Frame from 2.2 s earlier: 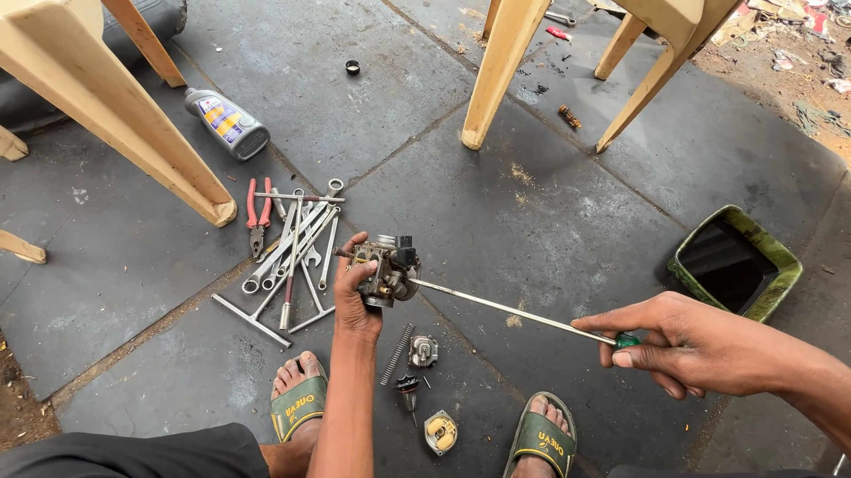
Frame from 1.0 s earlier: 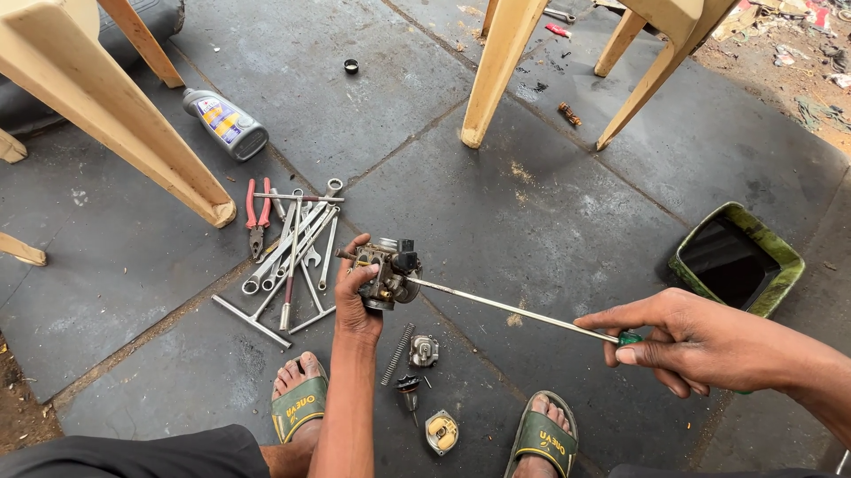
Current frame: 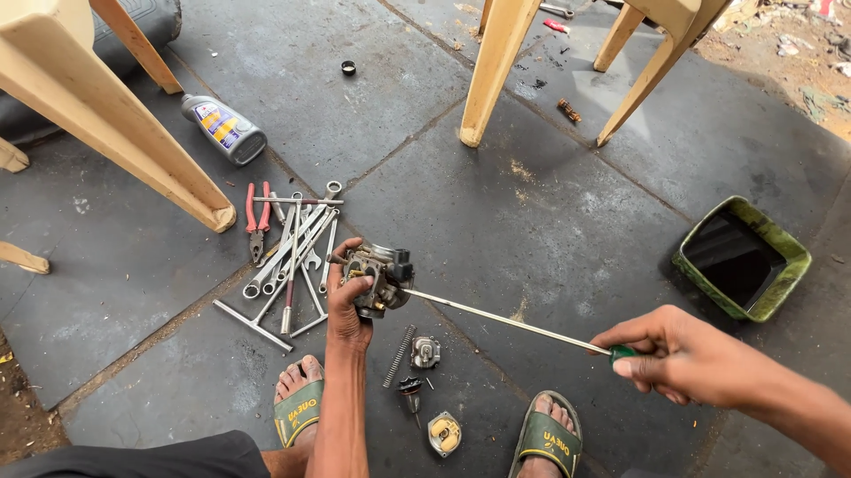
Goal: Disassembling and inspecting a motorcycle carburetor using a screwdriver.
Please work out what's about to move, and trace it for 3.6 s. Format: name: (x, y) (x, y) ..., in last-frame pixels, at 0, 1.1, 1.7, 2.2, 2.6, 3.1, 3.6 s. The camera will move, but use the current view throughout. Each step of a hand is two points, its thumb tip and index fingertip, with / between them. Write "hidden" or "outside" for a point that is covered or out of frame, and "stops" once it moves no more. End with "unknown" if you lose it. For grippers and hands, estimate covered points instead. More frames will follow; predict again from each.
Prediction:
metal carburetor body: (376, 278) (396, 272) (400, 273) (377, 264) (362, 264) (358, 255) (372, 253)
long green-handled screwdriver: (539, 331) (584, 314) (586, 304) (566, 332) (499, 409) stops
left hand: (368, 283)/(359, 240) (376, 260)/(382, 233) (385, 262)/(386, 233) (370, 267)/(359, 223) (355, 276)/(344, 213) (348, 267)/(334, 201) (362, 265)/(348, 197)
right hand: (614, 364)/(598, 353) (662, 368)/(661, 325) (680, 344)/(672, 302) (664, 371)/(655, 334) (633, 469)/(617, 443) (613, 431)/(591, 396) (692, 469)/(673, 443)

